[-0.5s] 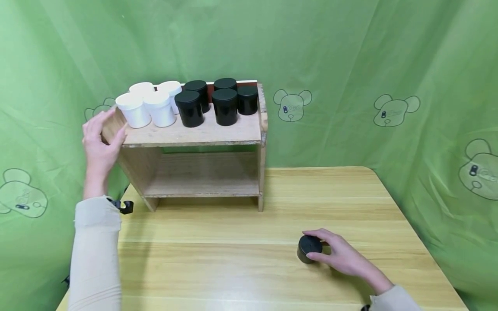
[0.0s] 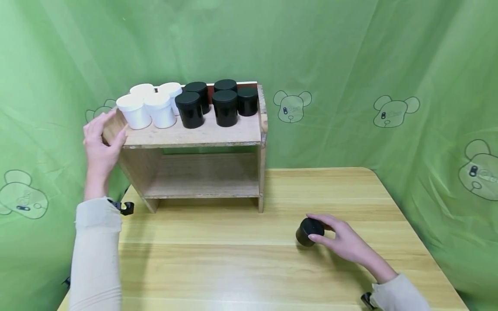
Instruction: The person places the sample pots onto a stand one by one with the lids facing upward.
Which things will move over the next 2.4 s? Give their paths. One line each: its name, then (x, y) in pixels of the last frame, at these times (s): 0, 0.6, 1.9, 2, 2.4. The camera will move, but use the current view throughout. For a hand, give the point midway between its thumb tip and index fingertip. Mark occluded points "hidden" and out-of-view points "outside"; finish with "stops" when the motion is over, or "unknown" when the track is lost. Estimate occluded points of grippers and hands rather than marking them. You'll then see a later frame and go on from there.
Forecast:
black sample pot with lid: (310, 232) (309, 203) (294, 110) (291, 104) (274, 91)
right hand: (319, 224) (320, 196) (306, 102) (303, 95) (285, 82)

